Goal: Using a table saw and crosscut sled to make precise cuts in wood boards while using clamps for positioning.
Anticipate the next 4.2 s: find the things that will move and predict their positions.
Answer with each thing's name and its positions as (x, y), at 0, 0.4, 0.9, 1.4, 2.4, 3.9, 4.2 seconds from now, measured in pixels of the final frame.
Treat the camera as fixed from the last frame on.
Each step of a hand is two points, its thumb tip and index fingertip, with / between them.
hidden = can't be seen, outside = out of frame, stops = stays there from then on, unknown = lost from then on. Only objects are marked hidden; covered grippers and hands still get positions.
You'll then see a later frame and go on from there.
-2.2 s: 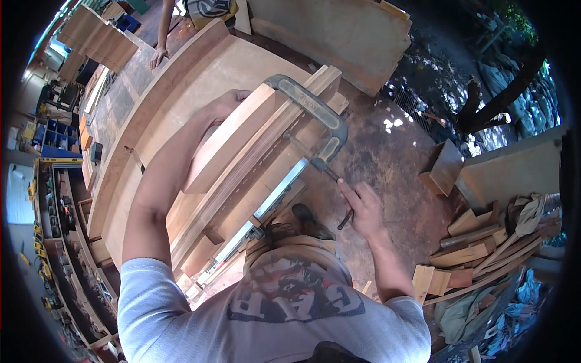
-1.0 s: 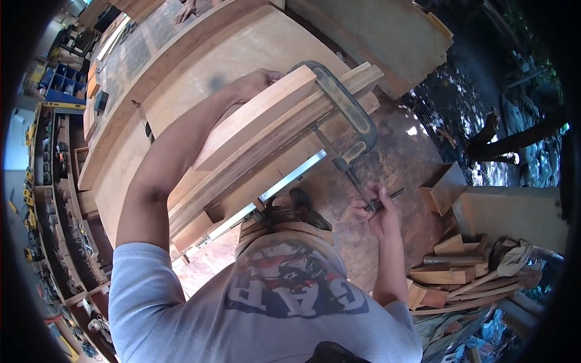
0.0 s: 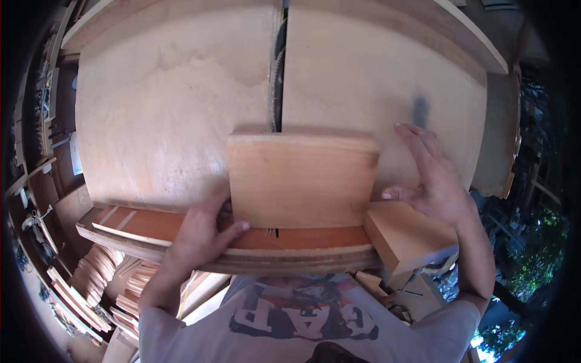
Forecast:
large metal C-clamp: (438, 269) (438, 269) (438, 269) (438, 269) (438, 269) (438, 269) (475, 225)
wooden board with pencil marks: (302, 181) (302, 198) (308, 196) (310, 197) (309, 194) (315, 190) (316, 187)
left hand: (246, 224)/(234, 188) (243, 232)/(235, 198) (241, 232)/(236, 201) (218, 210)/(213, 175) (267, 225)/(275, 219) (282, 211)/(296, 194) (282, 208)/(294, 193)
right hand: (390, 191)/(403, 128) (364, 184)/(354, 137) (366, 184)/(355, 140) (367, 184)/(355, 141) (366, 184)/(356, 141) (484, 168)/(479, 184) (500, 216)/(485, 219)

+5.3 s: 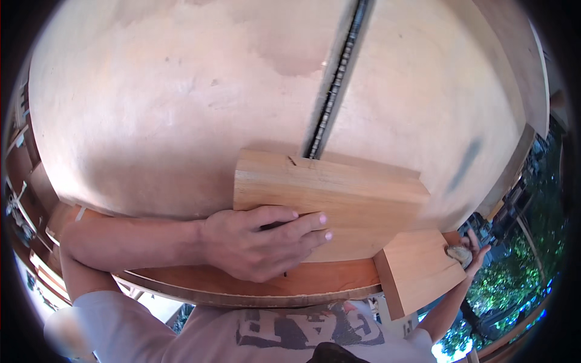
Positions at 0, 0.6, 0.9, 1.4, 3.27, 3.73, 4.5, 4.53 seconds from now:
large metal C-clamp: (459, 255) (452, 246) (451, 246) (456, 251) (434, 262) (435, 260) (449, 243) (448, 244)
pale wooden stop block: (420, 269) (420, 269) (420, 269) (420, 269) (420, 269) (436, 269) (399, 280) (396, 283)
wooden board with pencil marks: (329, 205) (318, 192) (321, 194) (326, 203) (342, 263) stops
left hand: (291, 256)/(308, 239) (262, 237)/(276, 221) (266, 238)/(279, 223) (284, 254)/(294, 242) (344, 301)/(368, 257) (414, 281)/(427, 250) (412, 297)/(407, 269) (412, 296)/(405, 271)
right hand: (490, 246)/(469, 229) (487, 236)/(462, 219) (497, 250)/(475, 222) (494, 256)/(471, 226) (497, 247)/(488, 222) (489, 264)/(485, 232) (477, 295)/(460, 277) (478, 290)/(460, 273)

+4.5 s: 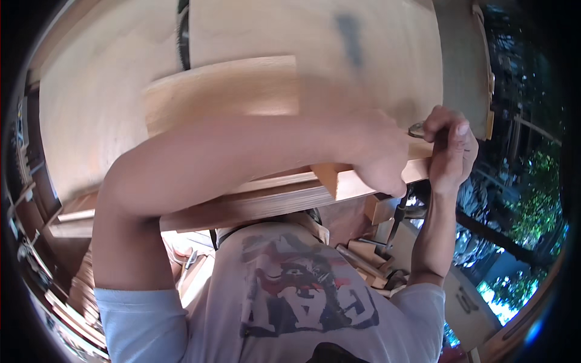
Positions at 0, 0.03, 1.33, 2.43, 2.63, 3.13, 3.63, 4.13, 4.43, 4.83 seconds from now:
large metal C-clamp: (418, 131) (418, 133) (417, 169) (424, 176) (427, 177) (418, 171) (417, 170) (414, 166) (417, 167) (447, 158)
pale wooden stop block: (363, 174) (362, 179) (388, 131) (380, 121) (386, 117) (384, 116) (384, 118) (377, 120) (379, 117) (382, 152)
left hand: (395, 190)/(374, 167) (394, 189)/(372, 169) (450, 148)/(441, 131) (449, 142)/(442, 128) (450, 143)/(441, 129) (445, 145)/(440, 131) (445, 149)/(441, 134) (438, 145)/(439, 134) (445, 151)/(443, 131) (287, 203)/(270, 145)
right hand: (468, 129)/(437, 133) (462, 121)/(433, 129) (381, 234)/(381, 224) (409, 245)/(414, 230) (409, 246)/(424, 242) (377, 235)/(386, 222) (373, 236)/(383, 220) (370, 232)/(377, 219) (370, 232)/(378, 216) (382, 254)/(416, 239)

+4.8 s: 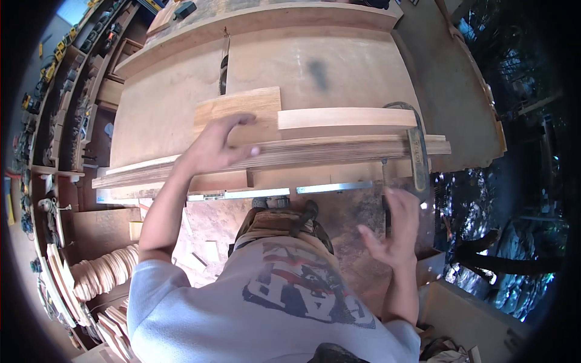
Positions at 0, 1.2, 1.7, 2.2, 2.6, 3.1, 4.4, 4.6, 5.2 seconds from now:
wooden board with pencil marks: (238, 111) (234, 116) (234, 120) (236, 121) (236, 123) (248, 138) (247, 140) (235, 120) (233, 119)
left hand: (258, 150)/(252, 119) (186, 175)/(203, 163) (186, 178)/(204, 164) (188, 176)/(207, 164) (187, 178)/(207, 165) (175, 141)/(181, 131) (197, 141)/(207, 131) (206, 145)/(216, 139) (207, 143)/(213, 142)
right hand: (363, 226)/(386, 189) (265, 161)/(267, 160) stops

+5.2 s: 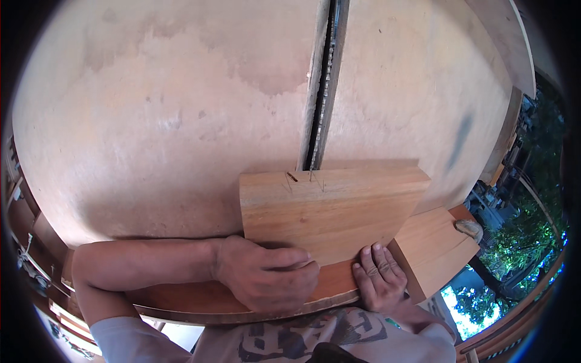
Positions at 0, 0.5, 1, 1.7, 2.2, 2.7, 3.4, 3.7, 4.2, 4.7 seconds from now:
left hand: (295, 291)/(299, 279) (277, 291)/(293, 287) (278, 304)/(290, 296) (294, 289)/(299, 281) (284, 293)/(302, 283) (297, 290)/(305, 282) (299, 291)/(304, 280) (301, 292)/(306, 278) (301, 286)/(307, 277) (293, 284)/(302, 276)

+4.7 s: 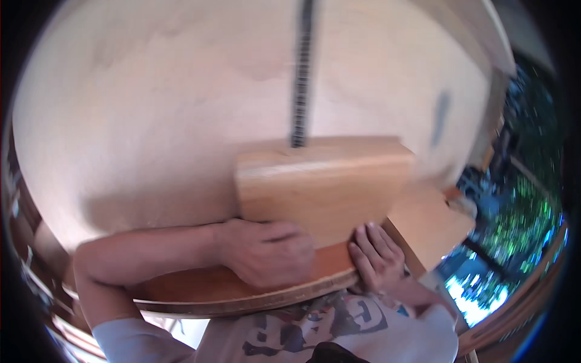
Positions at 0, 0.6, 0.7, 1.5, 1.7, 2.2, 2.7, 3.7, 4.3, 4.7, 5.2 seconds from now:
large metal C-clamp: (463, 206) (463, 206) (463, 206) (438, 213) (440, 218) (444, 229) (440, 217) (442, 218) (440, 213) (445, 226) (444, 224)
pale wooden stop block: (430, 227) (430, 227) (430, 227) (435, 211) (435, 213) (435, 207) stops
wooden board with pencil marks: (322, 192) (363, 213) (391, 250) stops
left hand: (290, 267)/(298, 259) (295, 232)/(306, 221) (348, 253)/(368, 216) (385, 221)/(379, 196) (386, 222)/(380, 194) (383, 217)/(377, 187) (372, 213)/(373, 191) (369, 213)/(368, 198) (376, 218)/(366, 198) (380, 221)/(372, 197) (378, 218)/(374, 195)
right hand: (357, 257)/(356, 242) (369, 270)/(386, 262) (381, 258)/(381, 246) (398, 238)/(399, 244) (400, 242)/(400, 248) (375, 258)/(375, 258) (392, 247)/(387, 234) (392, 244)/(401, 233) (394, 244)/(389, 226) (380, 253)/(396, 242) (391, 254)/(391, 244)

